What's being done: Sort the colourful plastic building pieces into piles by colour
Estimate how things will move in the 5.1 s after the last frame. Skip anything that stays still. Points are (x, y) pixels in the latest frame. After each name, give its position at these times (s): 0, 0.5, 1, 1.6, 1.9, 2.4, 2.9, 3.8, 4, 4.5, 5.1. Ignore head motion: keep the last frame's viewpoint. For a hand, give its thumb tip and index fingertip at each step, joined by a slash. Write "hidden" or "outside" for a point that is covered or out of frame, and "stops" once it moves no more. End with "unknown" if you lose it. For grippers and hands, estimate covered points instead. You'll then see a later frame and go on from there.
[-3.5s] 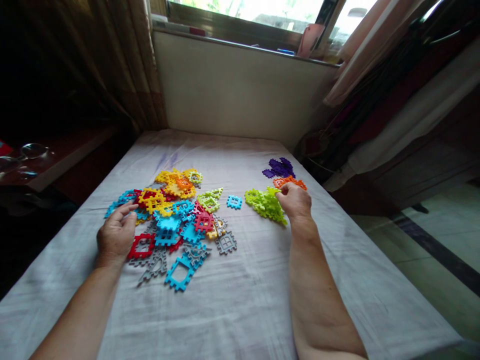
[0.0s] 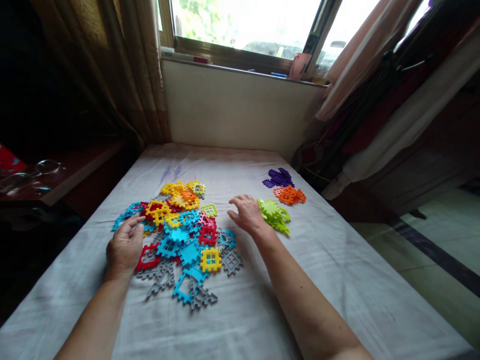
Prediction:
lime green square piece: (209, 210) (209, 209) (245, 206) (227, 209) (227, 205) (227, 205) (252, 202) hidden hidden hidden hidden
lime green window piece: (199, 188) (199, 188) (199, 188) (199, 188) (199, 188) (199, 188) (199, 188) (202, 191) (202, 192) (254, 202) (258, 199)
pile of lime green pieces: (275, 215) (275, 215) (275, 215) (275, 215) (275, 215) (275, 215) (275, 215) (275, 215) (275, 215) (275, 215) (256, 204)
right hand: (229, 212)/(228, 204) (213, 215)/(213, 213) (253, 194)/(250, 194) (226, 214)/(226, 208) (228, 208)/(226, 203) (227, 211)/(229, 202) (249, 205)/(251, 199) (202, 194)/(202, 187) (199, 195)/(202, 188) (251, 205)/(253, 197) (247, 211)/(267, 195)

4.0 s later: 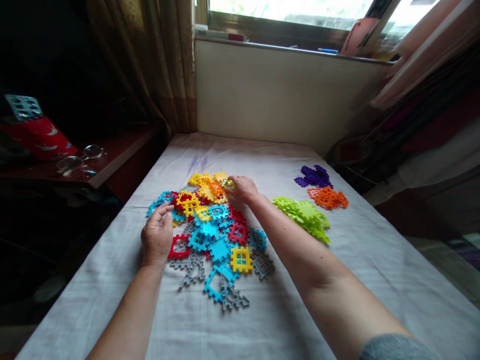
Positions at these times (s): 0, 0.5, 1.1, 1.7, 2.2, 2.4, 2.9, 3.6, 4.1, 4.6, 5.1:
lime green window piece: (228, 184) (288, 201) (290, 197) hidden hidden hidden hidden hidden hidden hidden hidden
pile of lime green pieces: (305, 216) (305, 216) (293, 203) (268, 171) (262, 169) (269, 169) (278, 167) stops
yellow window piece: (241, 259) (241, 259) (241, 259) (241, 259) (241, 259) (241, 259) (241, 259) (241, 259) (243, 237) (255, 231) (257, 232)
left hand: (169, 212)/(173, 207) (169, 211)/(173, 206) (169, 211)/(172, 205) (171, 214)/(172, 210) (171, 215)/(173, 210) (171, 214)/(173, 211) (171, 215)/(173, 211) (173, 212)/(175, 207) (183, 235)/(180, 221) (218, 267)/(221, 253) (219, 268)/(220, 254)
right hand: (226, 188)/(228, 180) (284, 204)/(286, 195) (277, 209)/(301, 193) (263, 174)/(278, 164) (261, 169)/(272, 159) (246, 177)/(248, 167) (259, 168)/(258, 167) (254, 207)/(256, 195) (234, 256)/(237, 232) (265, 242)/(260, 232) (262, 255)/(255, 250)

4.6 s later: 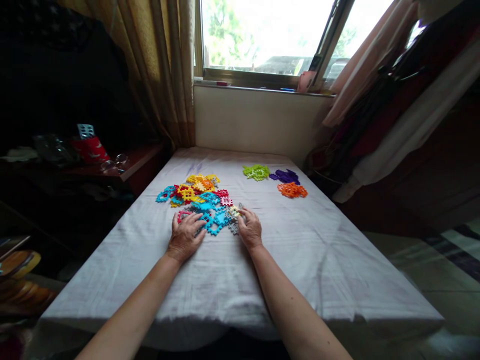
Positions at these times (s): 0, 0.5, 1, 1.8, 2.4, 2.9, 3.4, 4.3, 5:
small blue square piece: hidden hidden hidden (256, 215) (261, 215) (261, 215) (261, 215) (259, 203) (259, 197)
blue open frame piece: (213, 227) (213, 227) (222, 233) (215, 227) (215, 227) (215, 227) (211, 228) (237, 218) (237, 218)
yellow window piece: (233, 212) (234, 211) (233, 210) (233, 210) (235, 215) (218, 207) stops
grey window piece: (233, 227) hidden hidden (224, 231) stops
left hand: (204, 230)/(207, 223) (205, 230)/(206, 223) (218, 238)/(223, 229) (216, 223)/(216, 214) (209, 221)/(209, 213) (189, 211)/(192, 208) (186, 211)/(188, 208) (187, 211)/(190, 209) (194, 214)/(194, 207)
right hand: (239, 217)/(236, 211) (235, 223)/(230, 221) (228, 228)/(227, 221) (250, 214)/(250, 205) (233, 222)/(234, 220) (225, 224)/(225, 221) (212, 235)/(212, 232) (259, 208)/(260, 204) (232, 211)/(230, 204)

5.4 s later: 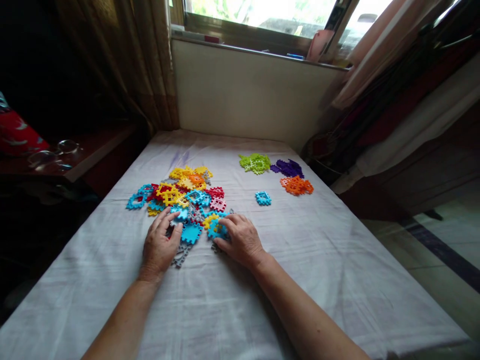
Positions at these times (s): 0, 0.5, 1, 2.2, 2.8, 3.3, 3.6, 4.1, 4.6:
blue open frame piece: (217, 231) (264, 198) (264, 197) hidden hidden hidden hidden hidden hidden
blue window piece: (221, 230) (221, 230) (226, 217) (255, 191) (261, 197) (261, 197) hidden hidden hidden
solid blue square piece: (191, 233) (191, 233) (191, 233) (191, 233) (191, 233) (208, 214) (255, 196) (260, 198) (260, 198)
left hand: (179, 223)/(179, 214) (177, 222)/(177, 214) (178, 223)/(178, 215) (178, 223)/(178, 214) (173, 221)/(177, 214) (175, 222)/(176, 214) (175, 222)/(176, 214) (176, 223)/(176, 215) (166, 220)/(167, 210)
right hand: (216, 239)/(217, 225) (263, 197)/(268, 193) (231, 216)/(230, 211) (251, 193)/(250, 192) (204, 232)/(206, 224) (213, 216)/(213, 216) (261, 193)/(258, 194) (222, 206)/(220, 205) (183, 216)/(184, 217)

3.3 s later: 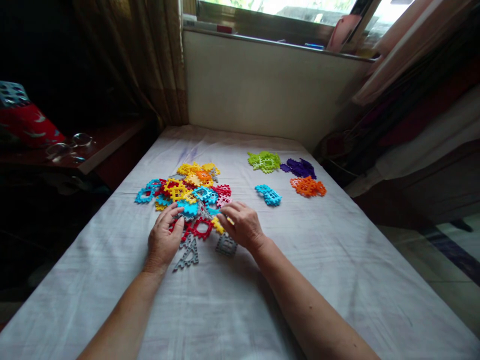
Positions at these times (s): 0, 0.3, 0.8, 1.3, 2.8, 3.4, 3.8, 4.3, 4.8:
solid blue square piece: (215, 212) (263, 195) (269, 198) (269, 198) hidden hidden hidden hidden hidden
solid blue square piece: (188, 208) (189, 208) (189, 210) (185, 211) (199, 208) (262, 195) (263, 196) (267, 198) (267, 198)
left hand: (181, 218)/(183, 210) (181, 218)/(183, 210) (183, 219)/(183, 211) (173, 216)/(174, 206) (188, 222)/(189, 210) (193, 222)/(194, 209) (187, 219)/(188, 208) (203, 229)/(204, 218) (194, 224)/(194, 218)
right hand: (220, 214)/(219, 214) (269, 193)/(267, 194) (229, 204)/(227, 203) (190, 213)/(191, 214) (208, 210)/(207, 201) (266, 189)/(269, 185) (266, 188)/(263, 186) (218, 215)/(215, 210) (217, 217)/(214, 214)

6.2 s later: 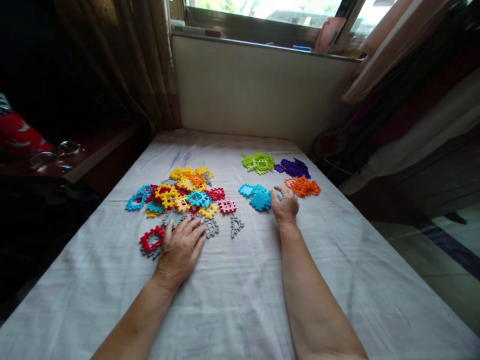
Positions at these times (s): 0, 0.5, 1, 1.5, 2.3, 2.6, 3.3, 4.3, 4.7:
blue cut-out piece: (135, 202) (134, 201) (129, 203) (242, 188) (247, 189) stops
blue cut-out piece: (145, 192) (145, 192) (145, 192) (145, 192) (145, 192) (143, 191) hidden (264, 188) (264, 188)
left hand: (203, 238)/(208, 229) (150, 211)/(148, 203) (133, 208)/(131, 206) (240, 199)/(238, 183) (211, 186)/(211, 179) (144, 196)/(143, 184) unknown
right hand: (274, 190)/(273, 188) (234, 201)/(228, 199) (247, 205)/(241, 204) (297, 188)/(289, 189) (292, 188)/(285, 189) (289, 188)/(283, 189) stops

